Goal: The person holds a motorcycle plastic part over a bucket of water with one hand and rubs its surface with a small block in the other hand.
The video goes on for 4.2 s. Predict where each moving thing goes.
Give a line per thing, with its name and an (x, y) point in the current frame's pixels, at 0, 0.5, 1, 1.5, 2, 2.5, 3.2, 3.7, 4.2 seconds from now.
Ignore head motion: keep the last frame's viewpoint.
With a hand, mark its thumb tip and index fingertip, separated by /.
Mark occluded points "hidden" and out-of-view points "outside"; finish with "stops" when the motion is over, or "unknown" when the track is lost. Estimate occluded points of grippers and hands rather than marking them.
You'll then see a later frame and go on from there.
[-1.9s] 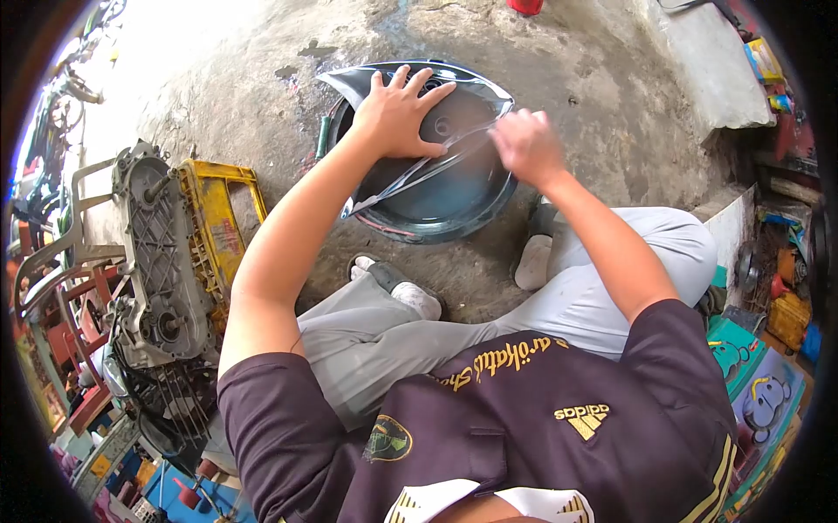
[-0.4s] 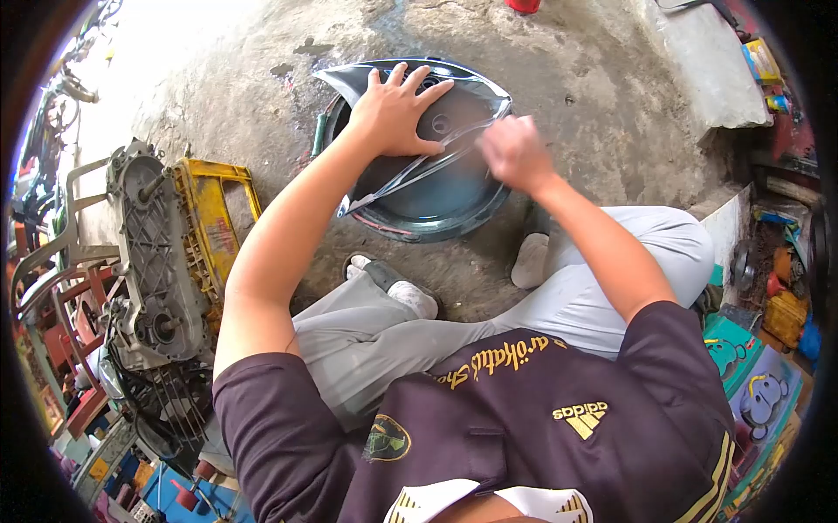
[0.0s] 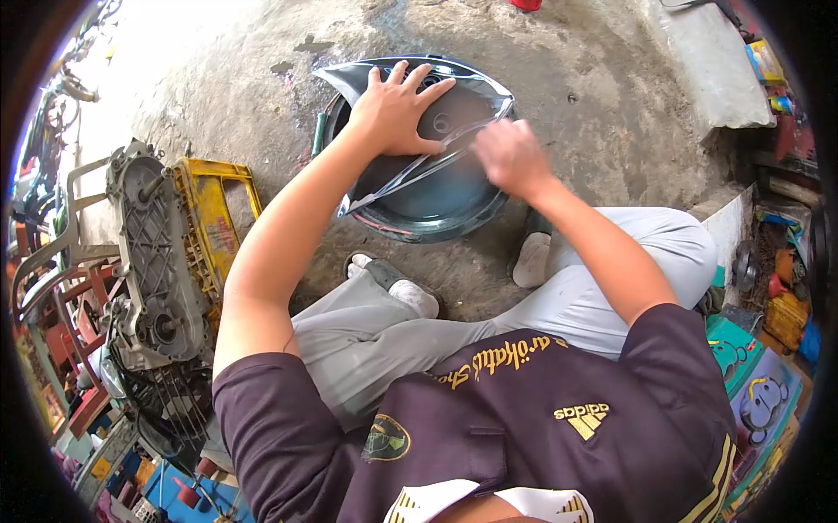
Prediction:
small sanding block: (478, 146) (494, 130) (487, 137) (467, 159) (480, 147) (499, 124) (505, 119) (478, 149) (480, 138)
right hand: (471, 149)/(483, 148) (489, 131)/(499, 132) (484, 138)/(494, 139) (469, 164)/(478, 158) (480, 147)/(489, 144) (494, 128)/(504, 127) (500, 122)/(509, 123) (473, 153)/(482, 148) (474, 147)/(486, 143)

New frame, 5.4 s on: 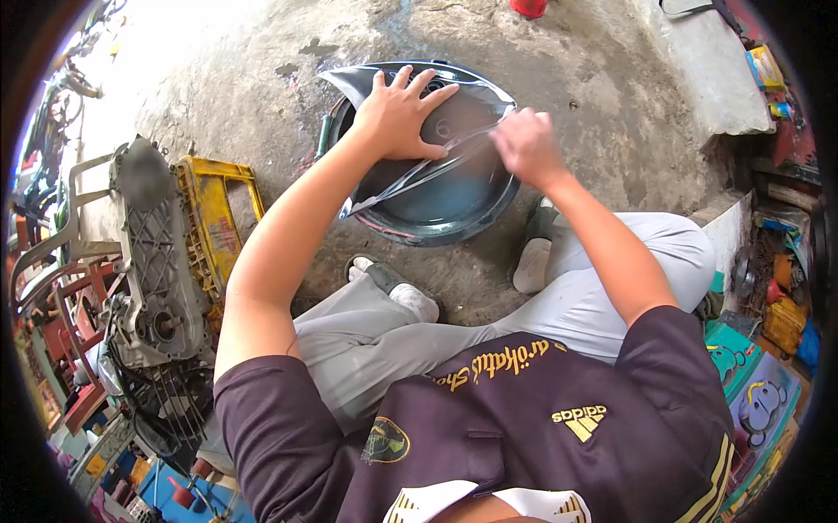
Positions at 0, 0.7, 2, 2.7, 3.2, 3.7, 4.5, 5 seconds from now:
small sanding block: (495, 132) (480, 151) (503, 127) (498, 131) (474, 158) (500, 131) (502, 122) (515, 115)
left hand: (436, 150)/(455, 85) (437, 151)/(455, 85) (437, 150)/(454, 85) (437, 150)/(456, 84) (439, 149)/(456, 83) (439, 149)/(456, 85) (441, 148)/(456, 88) (469, 106)/(446, 83)
right hand: (490, 137)/(502, 136) (479, 152)/(491, 151) (497, 133)/(508, 132) (494, 135)/(503, 135) (471, 165)/(484, 162) (494, 136)/(507, 137) (497, 123)/(507, 124) (515, 115)/(520, 115)

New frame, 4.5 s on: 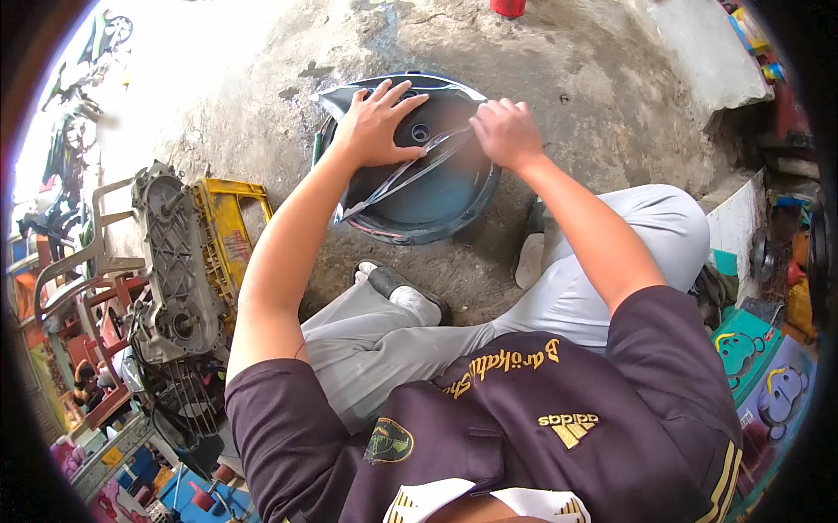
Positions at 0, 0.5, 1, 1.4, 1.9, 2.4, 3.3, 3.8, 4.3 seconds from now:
small sanding block: (475, 120) (488, 113) (489, 118) (485, 122) (493, 116) (483, 124) (489, 118) (490, 113) (472, 143)
left hand: (419, 151)/(426, 95) (440, 109)/(418, 91) (446, 113)/(421, 85) stops
right hand: (470, 122)/(480, 122) (487, 112)/(494, 112) (489, 122)/(490, 118) (486, 132)/(489, 127) (486, 126)/(490, 122) (485, 126)/(487, 124) (490, 124)/(492, 121) (485, 121)/(483, 117) (471, 148)/(471, 144)

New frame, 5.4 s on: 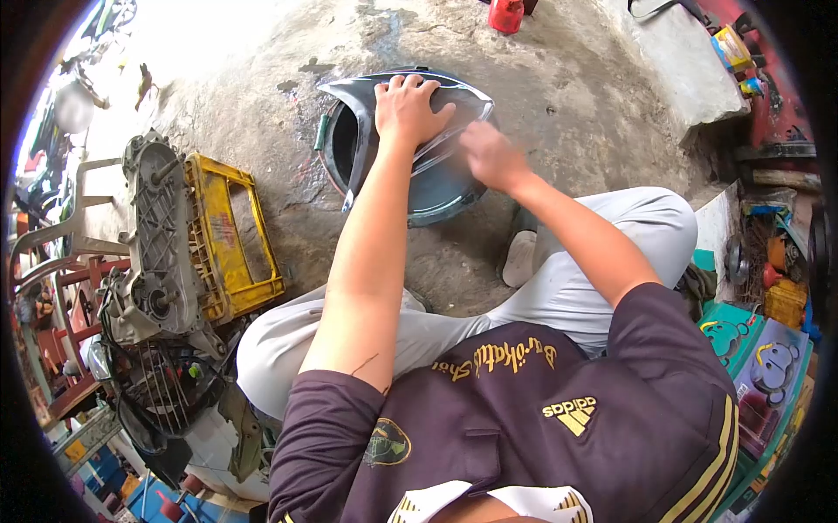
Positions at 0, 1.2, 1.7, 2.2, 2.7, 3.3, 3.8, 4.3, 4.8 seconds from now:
small sanding block: (463, 141) (458, 147) (483, 125) (471, 135) (457, 147) (469, 135) (457, 147) (475, 128) (462, 138)
right hand: (468, 143)/(471, 140) (460, 156)/(464, 154) (481, 129)/(484, 130) (470, 144)/(474, 142) (465, 156)/(467, 153) (469, 145)/(473, 143) (462, 162)/(464, 158) (470, 141)/(475, 136) (465, 140)/(470, 135)

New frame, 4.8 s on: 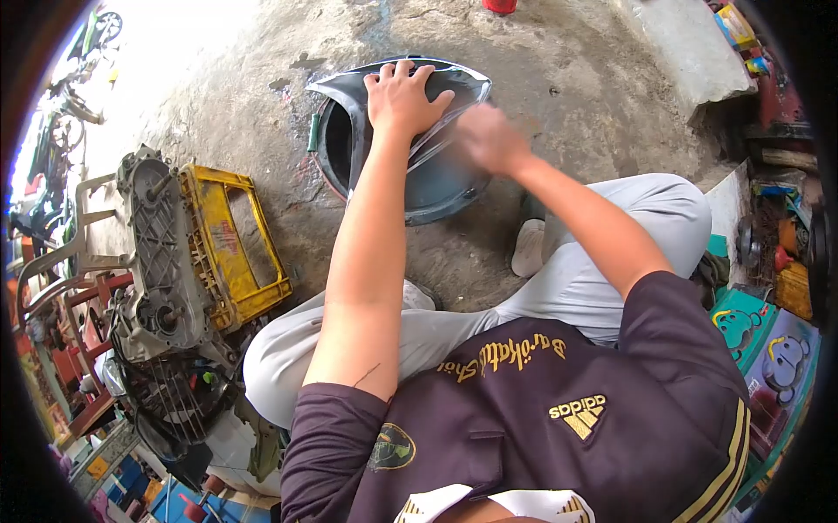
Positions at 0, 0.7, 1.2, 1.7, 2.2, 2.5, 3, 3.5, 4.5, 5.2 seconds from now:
small sanding block: (461, 128) (473, 113) (472, 116) (476, 110) (445, 134) (454, 126) (462, 116) (481, 104) (481, 110) (474, 110)
left hand: (448, 95)/(427, 67) (448, 94)/(427, 67) (448, 94)/(426, 67) (448, 94)/(426, 68) (435, 111)/(420, 69) (434, 111)/(401, 66) (435, 112)/(399, 65) stops
right hand: (464, 130)/(469, 125) (471, 121)/(476, 116) (468, 127)/(470, 120) (477, 118)/(475, 107) (449, 148)/(450, 142) (452, 135)/(456, 128) (457, 122)/(464, 120) (477, 105)/(484, 109) (476, 119)/(478, 116) (469, 117)/(476, 118)

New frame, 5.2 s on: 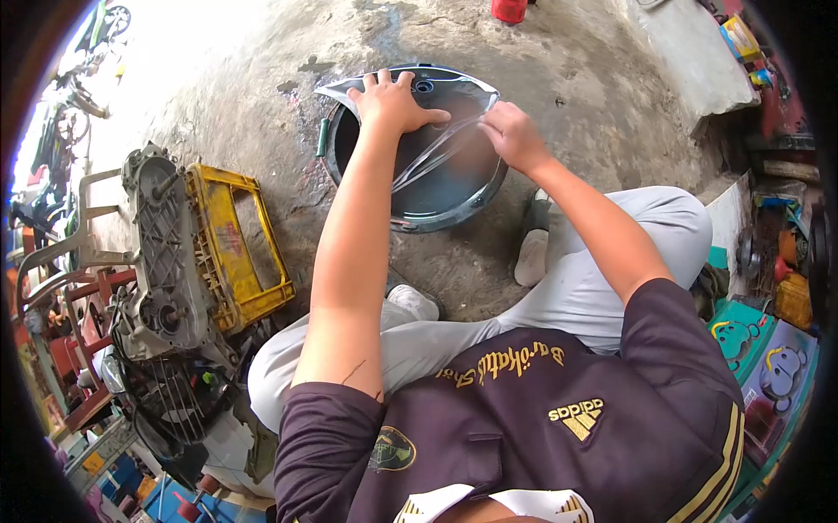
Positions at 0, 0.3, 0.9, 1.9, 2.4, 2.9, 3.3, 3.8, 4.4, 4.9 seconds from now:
small sanding block: (483, 120) (477, 129) (463, 141) (476, 126) (473, 125) (485, 115) (478, 121) (473, 125) (471, 123) (485, 116)
left hand: (444, 121)/(404, 74) (444, 121)/(404, 74) (443, 120)/(405, 74) (443, 118)/(406, 74) (441, 120)/(405, 74) (443, 118)/(407, 72) (442, 119)/(406, 72) (442, 118)/(419, 81) (424, 156)/(420, 83) (421, 166)/(420, 82)
right hand: (478, 127)/(485, 128) (475, 135)/(483, 133) (467, 147)/(476, 143) (472, 131)/(480, 126) (472, 135)/(477, 130) (481, 121)/(487, 118) (477, 127)/(483, 124) (471, 133)/(478, 132) (472, 125)/(476, 130) (485, 124)/(484, 119)

